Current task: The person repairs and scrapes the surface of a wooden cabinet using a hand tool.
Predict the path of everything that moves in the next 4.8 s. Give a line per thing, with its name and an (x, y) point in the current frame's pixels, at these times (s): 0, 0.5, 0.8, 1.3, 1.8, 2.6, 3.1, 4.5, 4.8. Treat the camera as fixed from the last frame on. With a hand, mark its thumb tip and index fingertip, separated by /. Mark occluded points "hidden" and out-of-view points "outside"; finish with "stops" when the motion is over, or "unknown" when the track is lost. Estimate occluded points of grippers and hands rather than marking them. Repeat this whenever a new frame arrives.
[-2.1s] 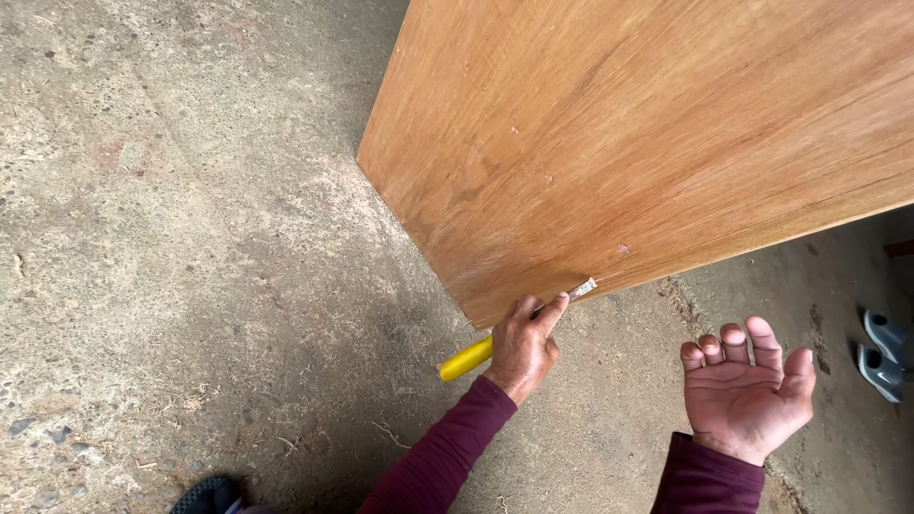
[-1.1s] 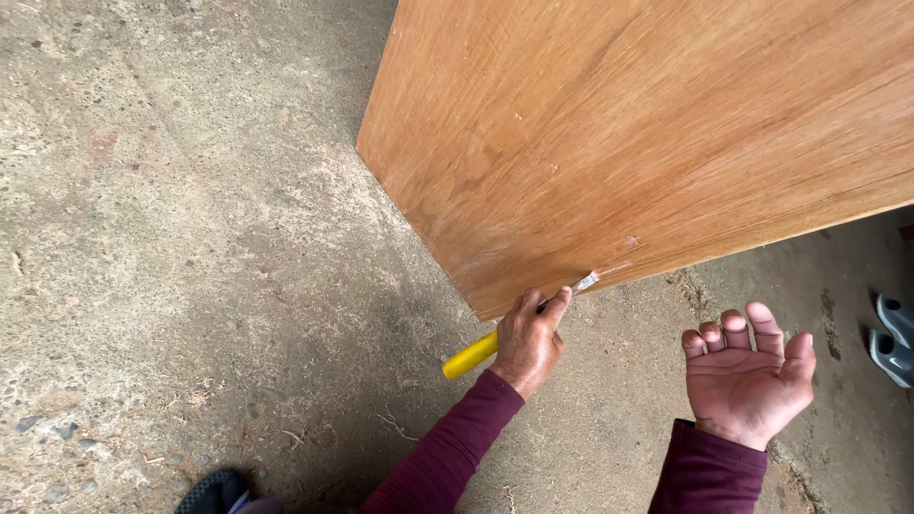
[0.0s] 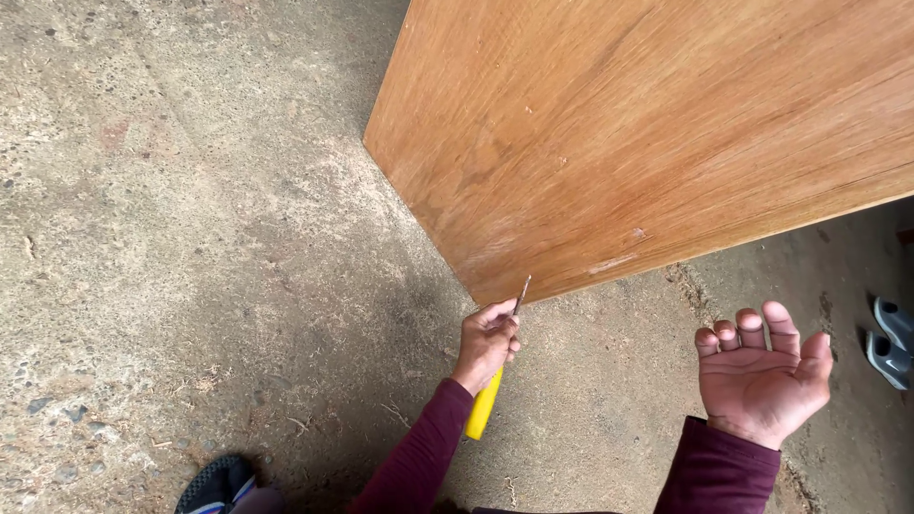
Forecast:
yellow-handled chisel: (500, 357) (522, 426) (513, 387) (519, 365) (539, 344) (553, 318) (528, 324) (510, 310) (511, 308)
left hand: (516, 321)/(519, 302) (509, 368)/(531, 380) (515, 351)/(526, 334) (526, 340)/(527, 326) (541, 339)/(546, 311) (557, 321)/(559, 295) (527, 331)/(544, 302) (526, 316)/(542, 282) (528, 319)/(545, 283)
right hand: (823, 339)/(769, 322) (840, 341)/(787, 320) (849, 347)/(796, 328) (849, 352)/(796, 329) (843, 351)/(790, 329) (830, 338)/(779, 318) (826, 335)/(773, 318) (816, 320)/(763, 303) (811, 318)/(759, 305)

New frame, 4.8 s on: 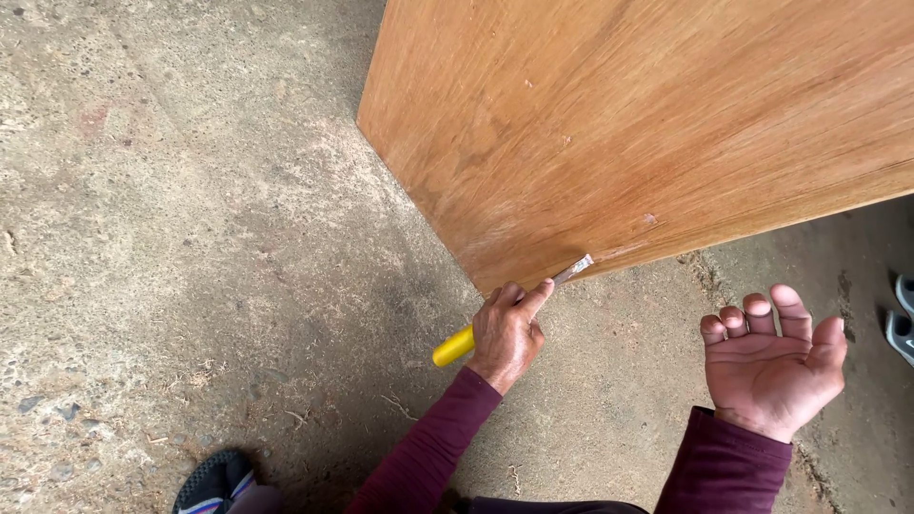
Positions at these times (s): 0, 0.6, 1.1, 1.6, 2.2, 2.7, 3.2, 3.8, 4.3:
yellow-handled chisel: (511, 308) (512, 317) (526, 301) (520, 306) (517, 306) (511, 313) (538, 304) (522, 301) (518, 306)

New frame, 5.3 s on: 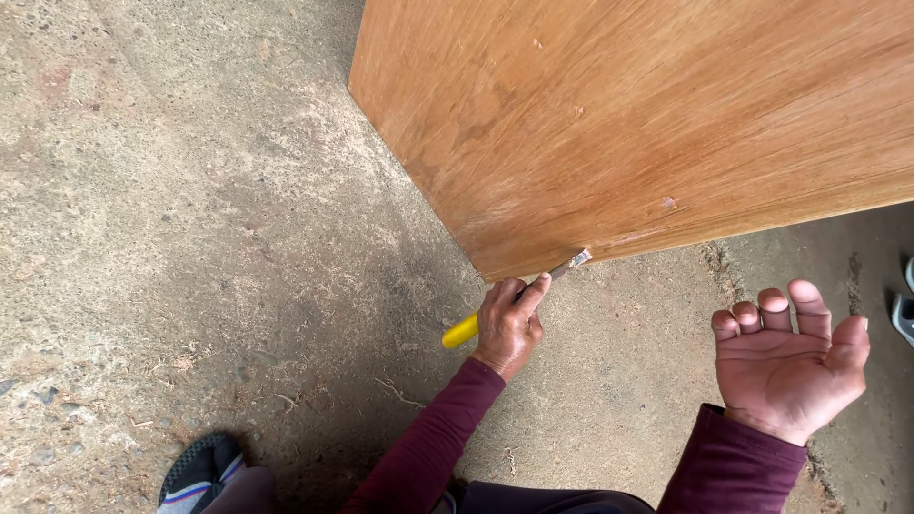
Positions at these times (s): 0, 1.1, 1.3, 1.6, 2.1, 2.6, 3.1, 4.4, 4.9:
yellow-handled chisel: (516, 298) (507, 302) (494, 307) (520, 296) (508, 306) (495, 308) (498, 303) (529, 308) (503, 318)
left hand: (529, 308)/(547, 272) (533, 311)/(540, 270) (520, 308)/(529, 274) (528, 303)/(542, 273) (518, 311)/(536, 280) (515, 313)/(531, 278) (516, 309)/(531, 276) (531, 317)/(538, 284) (514, 317)/(525, 284)

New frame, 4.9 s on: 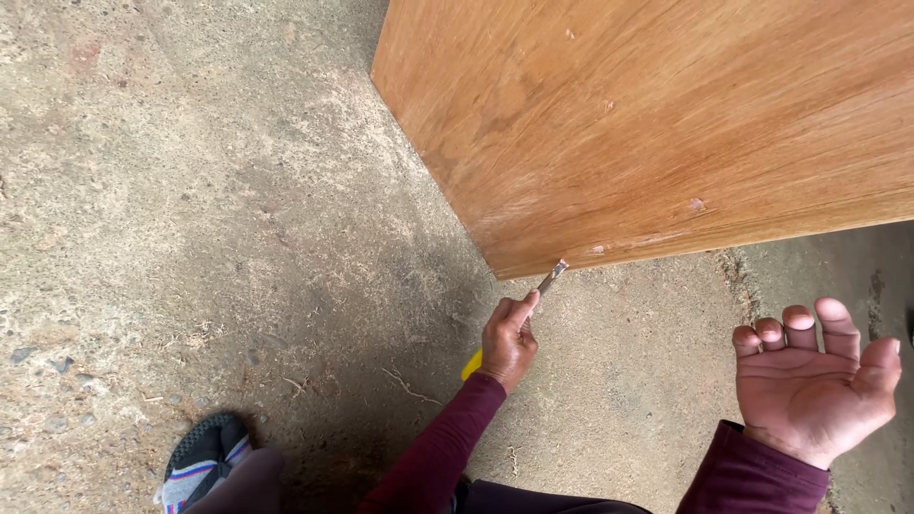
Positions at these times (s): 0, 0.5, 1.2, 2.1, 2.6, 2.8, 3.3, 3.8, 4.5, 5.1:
yellow-handled chisel: (514, 320) (506, 313) (523, 315) (560, 297) (531, 255) (522, 249) (509, 246) (510, 258) (528, 270) (541, 287)
left hand: (525, 319)/(537, 286) (525, 321)/(542, 282) (535, 328)/(556, 288) (624, 281)/(648, 236) (552, 250)/(561, 214) (538, 245)/(544, 212) (523, 242)/(531, 211) (524, 251)/(531, 220) (545, 262)/(556, 227) (564, 276)/(560, 249)
right hand: (887, 346)/(821, 326) (880, 343)/(817, 322) (860, 332)/(796, 309) outside (896, 182)/outside outside outside outside outside outside

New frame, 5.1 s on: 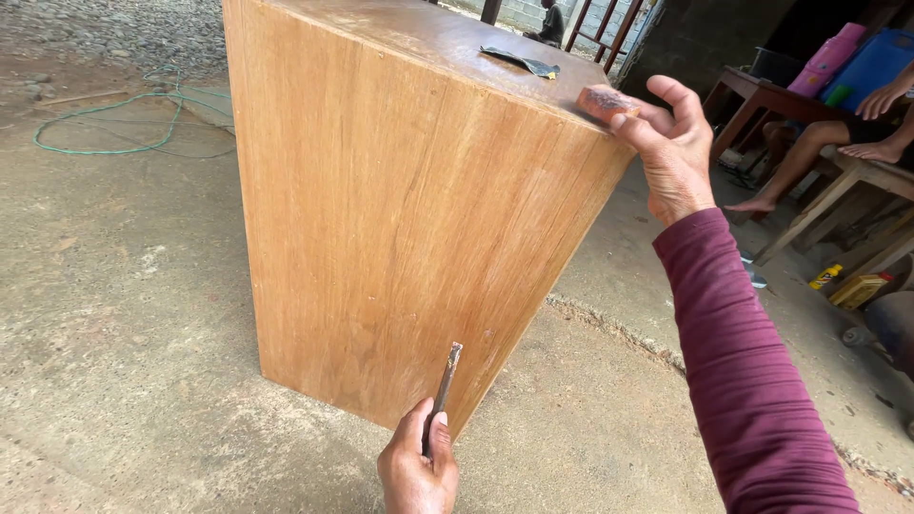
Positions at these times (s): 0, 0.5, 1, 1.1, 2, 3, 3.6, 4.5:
yellow-handled chisel: (430, 433) (476, 437) (517, 397) (516, 419) (527, 419) (535, 431) (499, 380) (539, 331)
small reddish wood block with putty: (607, 104) (711, 295) (671, 356) (673, 365) (651, 400) (638, 406) (626, 424) (588, 451)
left hand: (438, 416)/(428, 400) (499, 416)/(491, 387) (567, 393)/(572, 356) (565, 403)/(565, 369) (574, 428)/(573, 406) (583, 434)/(583, 412) (537, 373)/(546, 322) (562, 328)/(568, 278)
right hand: (623, 122)/(653, 80) (715, 312)/(748, 252) (667, 379)/(692, 315) (672, 383)/(685, 323) (656, 418)/(652, 352) (648, 418)/(650, 359) (643, 430)/(635, 402) (604, 449)/(595, 434)

